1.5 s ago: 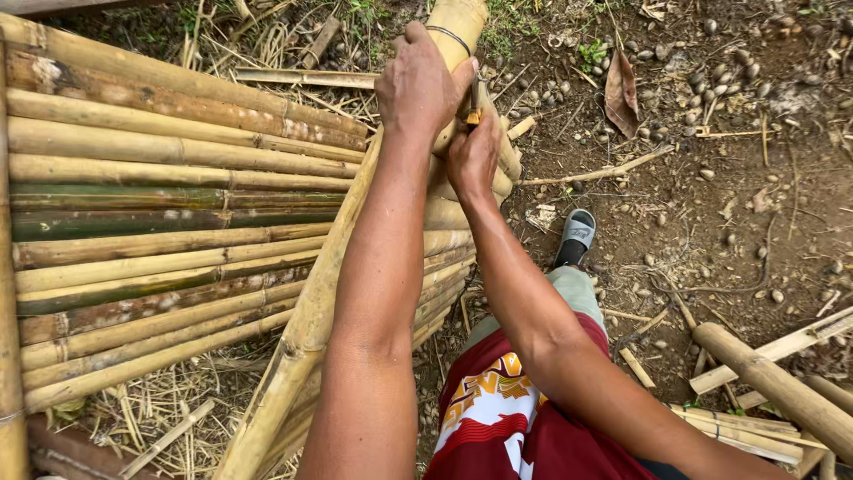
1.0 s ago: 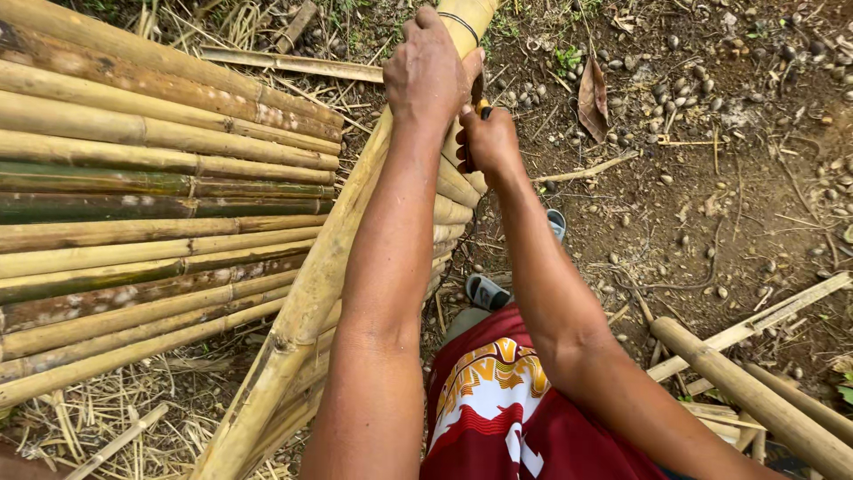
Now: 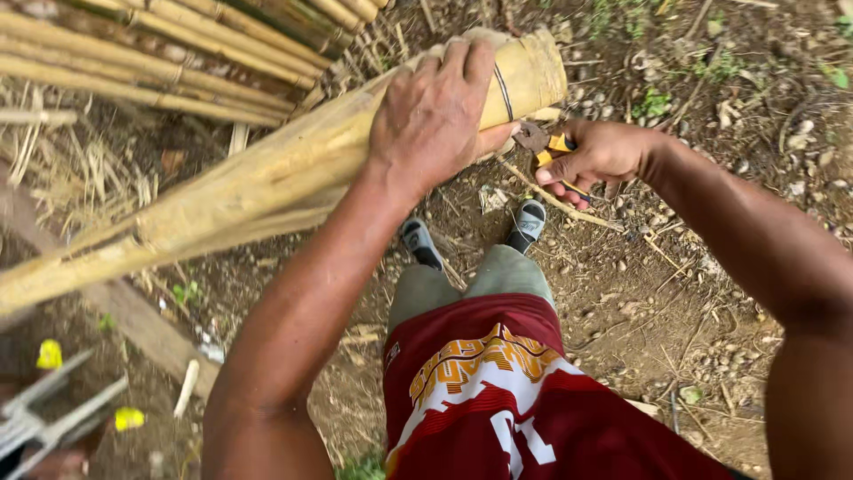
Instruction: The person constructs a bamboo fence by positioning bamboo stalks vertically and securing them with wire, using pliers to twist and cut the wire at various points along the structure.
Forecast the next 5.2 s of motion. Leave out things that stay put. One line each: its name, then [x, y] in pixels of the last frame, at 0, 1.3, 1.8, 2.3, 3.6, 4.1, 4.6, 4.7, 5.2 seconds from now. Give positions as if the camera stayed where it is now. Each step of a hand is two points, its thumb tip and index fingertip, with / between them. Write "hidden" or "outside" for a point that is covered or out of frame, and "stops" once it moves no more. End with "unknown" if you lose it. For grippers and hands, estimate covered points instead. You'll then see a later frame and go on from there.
yellow and black pliers: [550, 148] [614, 232] [603, 163] [546, 111] hidden [378, 273] [81, 134] hidden hidden
left hand: [511, 131]/[479, 42] [490, 38]/[470, 13] unknown
right hand: [541, 179]/[548, 185] [619, 244]/[621, 236] [573, 171]/[589, 136] [573, 119]/[577, 101] [594, 201]/[612, 193] [374, 285]/[403, 279] [101, 157]/[110, 140] [120, 165]/[123, 147] [91, 186]/[96, 172]

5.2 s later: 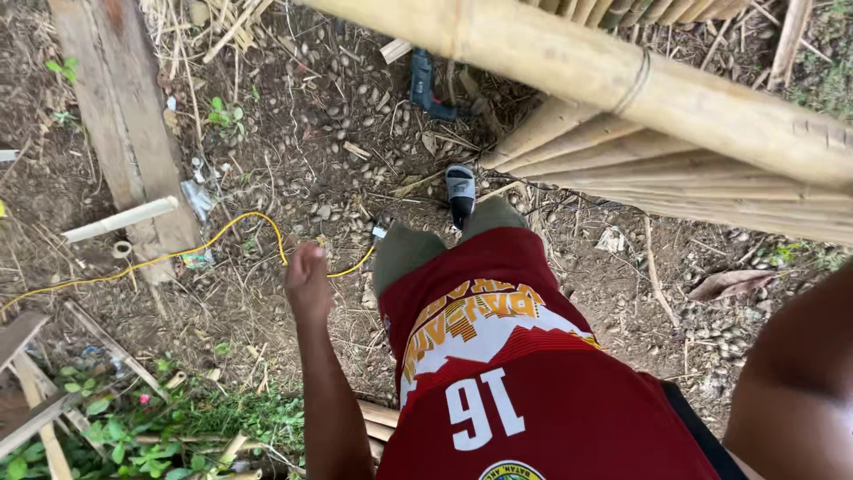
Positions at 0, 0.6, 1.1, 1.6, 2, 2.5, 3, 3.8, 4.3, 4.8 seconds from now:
left hand: [322, 251]/[311, 244] [430, 51]/outside [519, 120]/[564, 3] [627, 115]/[639, 31] outside outside outside outside outside outside
right hand: [677, 21]/[689, 11] [851, 79]/[848, 69] [827, 113]/[837, 132] outside outside outside outside outside outside outside

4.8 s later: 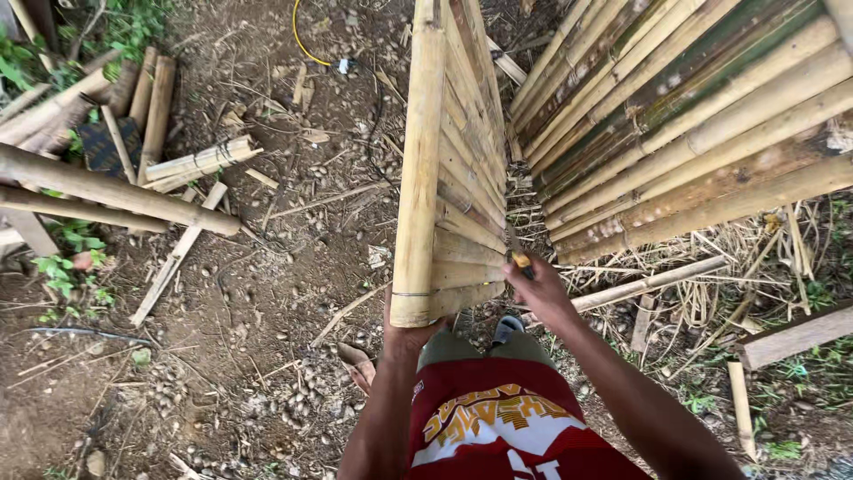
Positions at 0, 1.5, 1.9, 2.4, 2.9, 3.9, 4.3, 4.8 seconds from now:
yellow and black pliers: [521, 261] [594, 82] outside outside outside outside outside outside
left hand: [386, 289]/[418, 275] [354, 96]/[328, 79] outside outside outside outside stops
right hand: [509, 267]/[512, 269] [581, 93]/[591, 102] [543, 2]/outside outside outside outside outside outside

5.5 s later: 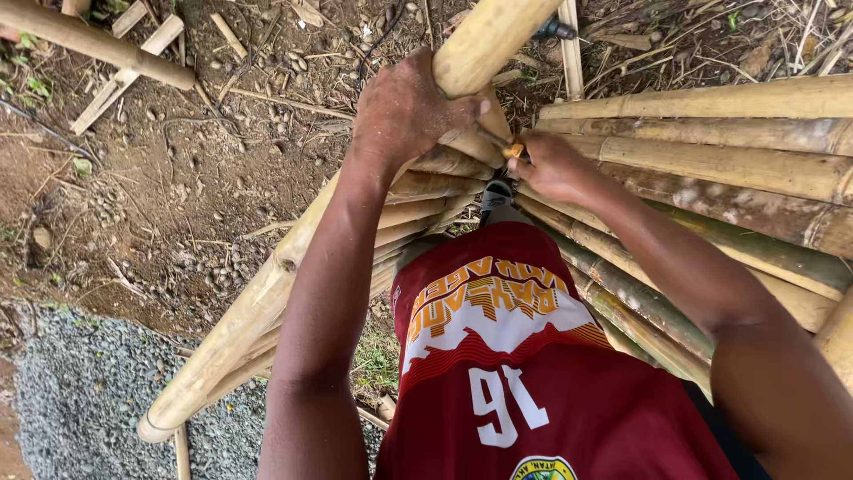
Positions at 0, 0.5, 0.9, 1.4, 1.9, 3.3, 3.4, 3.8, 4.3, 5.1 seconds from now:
yellow and black pliers: [512, 151] [509, 153] [529, 129] [525, 126] [519, 137] [489, 150] [491, 145] [503, 122] [506, 134] [487, 157]
left hand: [484, 105]/[441, 77] [487, 107]/[437, 76] [489, 105]/[443, 69] [489, 108]/[437, 80] [487, 106]/[438, 74] [490, 104]/[438, 65] [489, 100]/[433, 46] [508, 153]/[496, 150] [495, 119]/[504, 132] [465, 126]/[434, 79]
right hand: [517, 163]/[516, 161] [506, 166]/[492, 169] [534, 147]/[562, 145] [521, 142]/[539, 140] [513, 159]/[536, 166] [473, 156]/[489, 151] [477, 149]/[495, 146] [491, 130]/[513, 114] [506, 164]/[516, 143] [497, 165]/[475, 166]

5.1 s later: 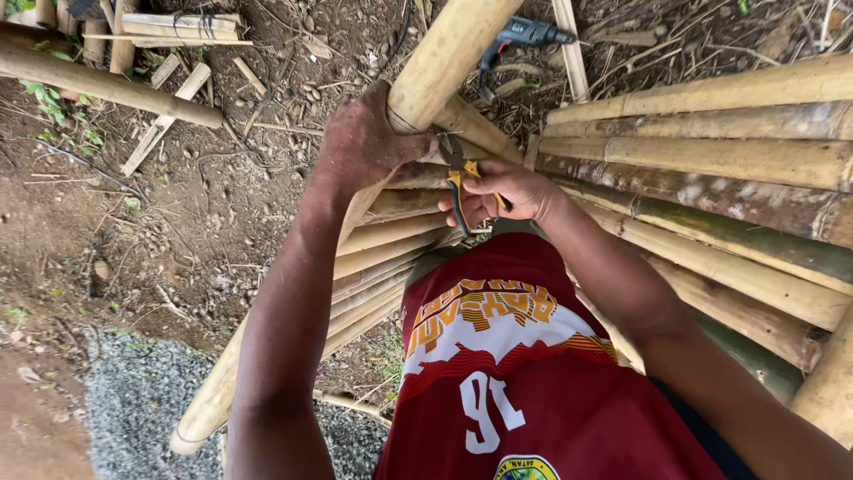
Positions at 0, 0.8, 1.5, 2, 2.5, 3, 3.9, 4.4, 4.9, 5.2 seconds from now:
yellow and black pliers: [462, 173] [478, 161] [468, 181] [454, 180] [448, 183] [447, 171] [478, 143] [482, 144] [470, 150] [480, 128]
left hand: [429, 149]/[399, 107] [434, 142]/[396, 104] [430, 145]/[399, 97] [431, 148]/[398, 95] [433, 143]/[399, 96] [432, 143]/[399, 96] [427, 135]/[385, 103] [428, 133]/[385, 102] [435, 132]/[385, 94] [436, 130]/[383, 96]
right hand: [472, 181]/[453, 183] [485, 163]/[468, 182] [479, 180]/[450, 194] [464, 179]/[432, 196] [459, 188]/[433, 198] [455, 185]/[439, 191] [485, 166]/[485, 159] [493, 144]/[488, 131] [463, 147]/[476, 132] [505, 125]/[499, 115]

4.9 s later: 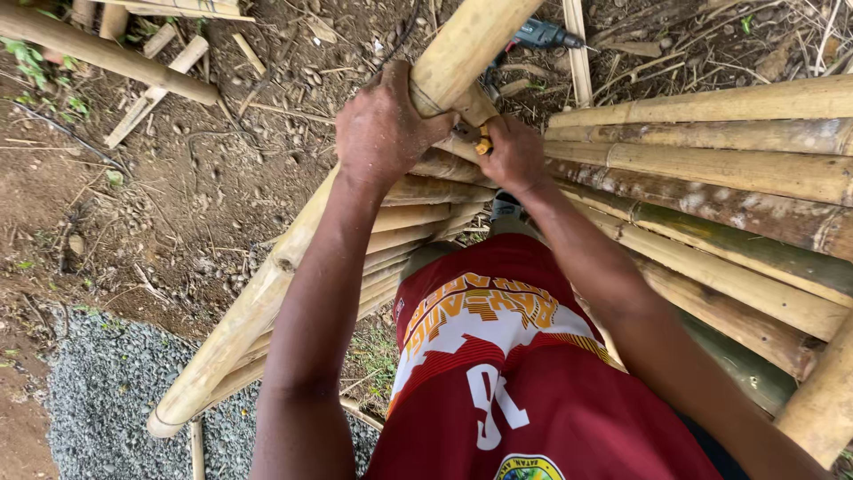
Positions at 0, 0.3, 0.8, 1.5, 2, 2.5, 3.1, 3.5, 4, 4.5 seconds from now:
yellow and black pliers: [481, 144] [494, 122] [499, 116] [494, 144] [490, 148] [481, 161] [482, 154] [493, 131] [505, 112] [502, 123]
left hand: [455, 119]/[407, 75] [455, 118]/[403, 78] [493, 132]/[505, 138] [483, 127]/[511, 124] [491, 156]/[498, 148] [481, 163]/[490, 163] [438, 136]/[397, 97] [436, 138]/[400, 92] [435, 137]/[403, 97] [448, 136]/[402, 100]
right hand: [475, 140]/[489, 126] [520, 121]/[515, 111] [523, 120]/[520, 115] [513, 178]/[519, 154] [503, 173]/[516, 156] [481, 187]/[476, 174] [471, 173]/[474, 178] [509, 125]/[505, 124] [516, 95]/[520, 77] [511, 152]/[524, 118]

